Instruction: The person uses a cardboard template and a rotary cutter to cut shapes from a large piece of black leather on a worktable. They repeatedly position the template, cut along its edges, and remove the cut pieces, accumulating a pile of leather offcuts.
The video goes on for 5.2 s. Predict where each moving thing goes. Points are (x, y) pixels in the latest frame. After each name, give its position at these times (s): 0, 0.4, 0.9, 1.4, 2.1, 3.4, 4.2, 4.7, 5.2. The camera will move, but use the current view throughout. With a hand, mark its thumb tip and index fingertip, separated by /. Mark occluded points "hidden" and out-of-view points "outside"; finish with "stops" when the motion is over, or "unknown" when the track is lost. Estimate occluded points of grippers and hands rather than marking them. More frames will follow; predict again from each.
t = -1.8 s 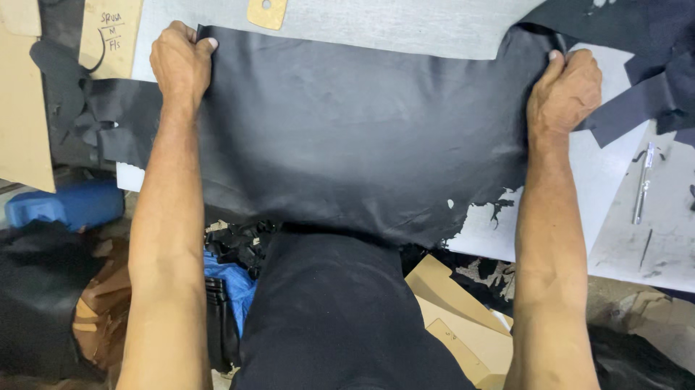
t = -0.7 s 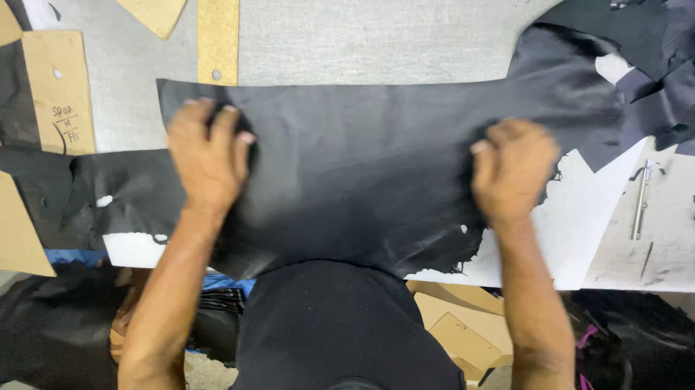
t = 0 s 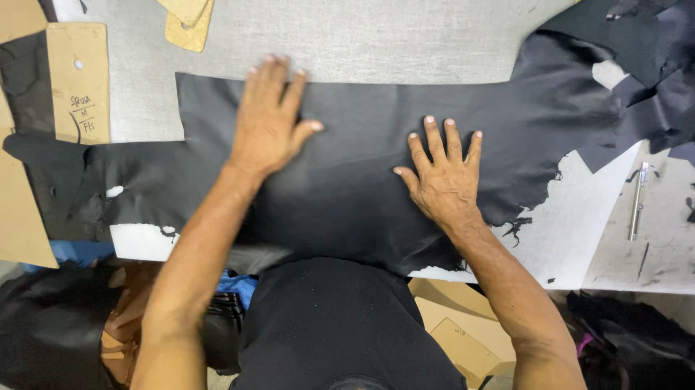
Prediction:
long straight cardboard template with hole: hidden hidden hidden hidden hidden hidden (17, 23) (130, 113) (274, 207)
long curved cardboard template: (22, 217) (22, 217) (22, 217) (22, 217) (22, 217) outside outside (17, 153) (17, 153)
left hand: (324, 126)/(301, 69) (393, 142)/(375, 103) (389, 123)/(376, 97) (388, 127)/(378, 99) (359, 220)/(370, 162) outside (82, 219)/(73, 192) (214, 201)/(207, 179) (122, 219)/(100, 203)
right hand: (398, 171)/(414, 137) (403, 172)/(412, 143) (404, 171)/(415, 142) (403, 172)/(414, 144) (489, 151)/(492, 125) (349, 197)/(348, 190) (330, 201)/(331, 191) (278, 210)/(282, 181) (433, 242)/(438, 223)

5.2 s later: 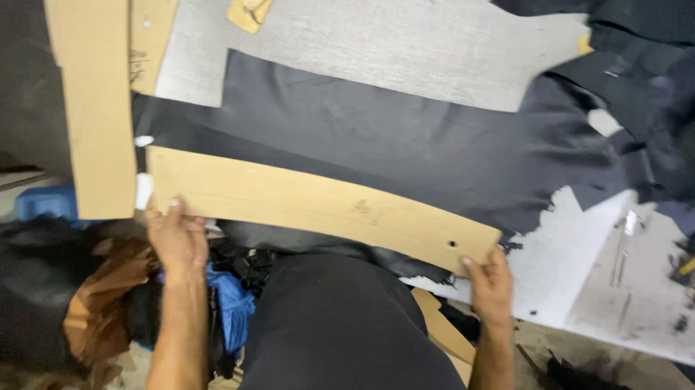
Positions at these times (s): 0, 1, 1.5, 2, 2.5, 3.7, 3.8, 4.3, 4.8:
long straight cardboard template with hole: (324, 206) (376, 141) (386, 140) (407, 148) (381, 137) stops
silver cutting knife: (623, 249) (623, 249) (623, 249) (623, 249) (623, 249) (599, 224) (598, 227) (454, 158) (182, 68)
left hand: (186, 194)/(169, 176) (240, 130)/(234, 108) (251, 136)/(231, 110) (241, 119)/(236, 98) (237, 133)/(232, 107) (297, 138)/(259, 85) (297, 136)/(258, 84) (323, 134)/(292, 87) (300, 137)/(276, 106)
right hand: (469, 259)/(474, 242) (519, 196)/(539, 185) (516, 188)/(537, 173) (527, 221)/(538, 207) (506, 209)/(520, 197) (588, 238)/(602, 228) (595, 242)/(606, 232) (468, 175)/(468, 160) (236, 97)/(224, 94)

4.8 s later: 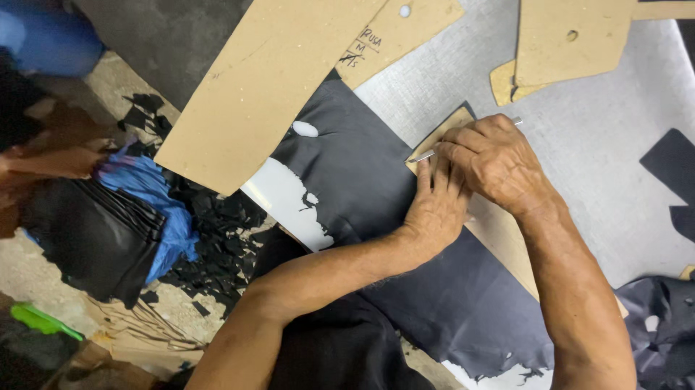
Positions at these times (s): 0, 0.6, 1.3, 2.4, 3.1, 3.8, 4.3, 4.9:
silver cutting knife: (467, 141) (511, 101) (565, 188) outside (636, 321) outside outside (485, 246)
irregular black leather offcut: hidden hidden hidden hidden (665, 296) (694, 297) outside hidden
left hand: (473, 214)/(465, 167) (467, 227)/(470, 174) (495, 222)/(486, 135) (583, 328)/(620, 304) (592, 306)/(638, 294) (597, 315)/(654, 304) (600, 298)/(644, 287) (443, 161)/(487, 152)
right hand: (458, 161)/(444, 149) (489, 127)/(475, 118) (569, 212)/(565, 188) (662, 329)/(674, 313) (616, 322)/(620, 317) (673, 323)/outside outside (479, 250)/(478, 235)

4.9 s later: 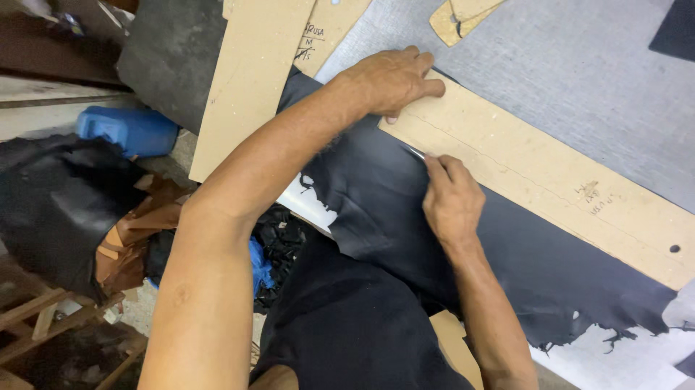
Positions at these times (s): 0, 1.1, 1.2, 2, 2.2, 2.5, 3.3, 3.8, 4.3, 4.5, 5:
long straight cardboard template with hole: (543, 173) (543, 173) (543, 173) (543, 173) (543, 173) (543, 173) (543, 173) (543, 173) (591, 222) (647, 242) (643, 252)
silver cutting knife: (424, 157) (590, 263) (631, 277) (612, 268) (613, 267) (621, 272) (625, 284) (642, 334) (601, 347) (655, 366) (637, 292)
left hand: (394, 109)/(432, 94) (307, 107)/(362, 88) (291, 105)/(342, 83) (396, 122)/(400, 70) (394, 121)/(397, 72) (395, 121)/(396, 69) (504, 186)/(550, 163) (465, 194)/(517, 158) (530, 242)/(578, 198) (563, 254)/(616, 216) (472, 178)/(488, 156)
right hand: (439, 175)/(432, 160) (613, 286)/(600, 263) (646, 292)/(636, 278) (612, 259)/(628, 249) (615, 259)/(627, 251) (616, 262)/(637, 253) (626, 293)/(633, 280) (630, 331)/(642, 321) (597, 350)/(611, 343) (639, 343)/(671, 347) (638, 291)/(665, 278)

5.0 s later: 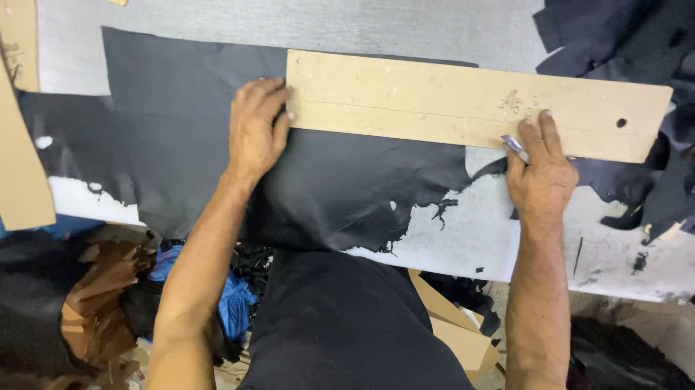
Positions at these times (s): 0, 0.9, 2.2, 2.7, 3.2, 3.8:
long straight cardboard template with hole: (476, 105) (474, 94) (470, 95) (472, 62) outside outside
silver cutting knife: (515, 147) (547, 137) (373, 133) (489, 167) (483, 121) (542, 85)
rectangular black leather strip: (266, 70) (266, 70) (266, 70) (266, 70) (266, 70) (351, 60)
left hand: (298, 107)/(297, 79) (300, 123)/(302, 94) (358, 100)/(405, 79) (356, 109)/(393, 26) outside (204, 80)/(171, 60)
right hand: (516, 146)/(530, 122) (530, 138)/(546, 114) (396, 152)/(378, 127) (491, 165)/(496, 153) (472, 122)/(497, 123) (515, 99)/(538, 89)

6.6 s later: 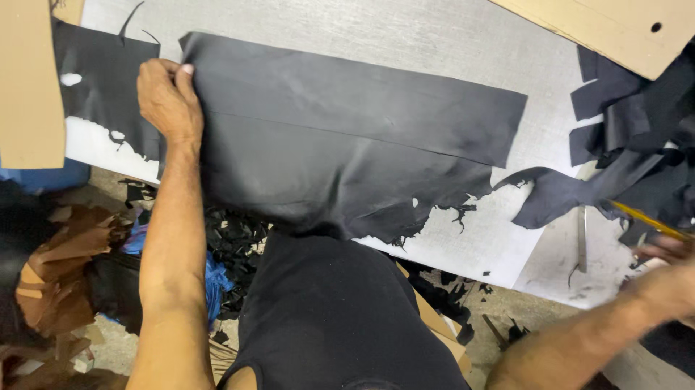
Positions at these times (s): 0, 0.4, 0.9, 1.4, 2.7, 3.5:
yellow marking pen: (652, 221) (379, 134) (280, 93) (286, 98) (558, 174) (691, 151)
rectangular black leather strip: (353, 97) (374, 80) (374, 80) (374, 80) (351, 70) (454, 71)
left hand: (188, 66)/(174, 71) (195, 51)/(174, 24) (185, 35)/(170, 15) (177, 39)/(169, 26) (173, 39)/(157, 16) (453, 53)/(441, 26)
right hand: (657, 213)/(660, 199) (389, 140)/(395, 138) (297, 99)/(303, 93) (304, 102)/(310, 98) (569, 175)/(567, 179) (561, 106)/(564, 114)

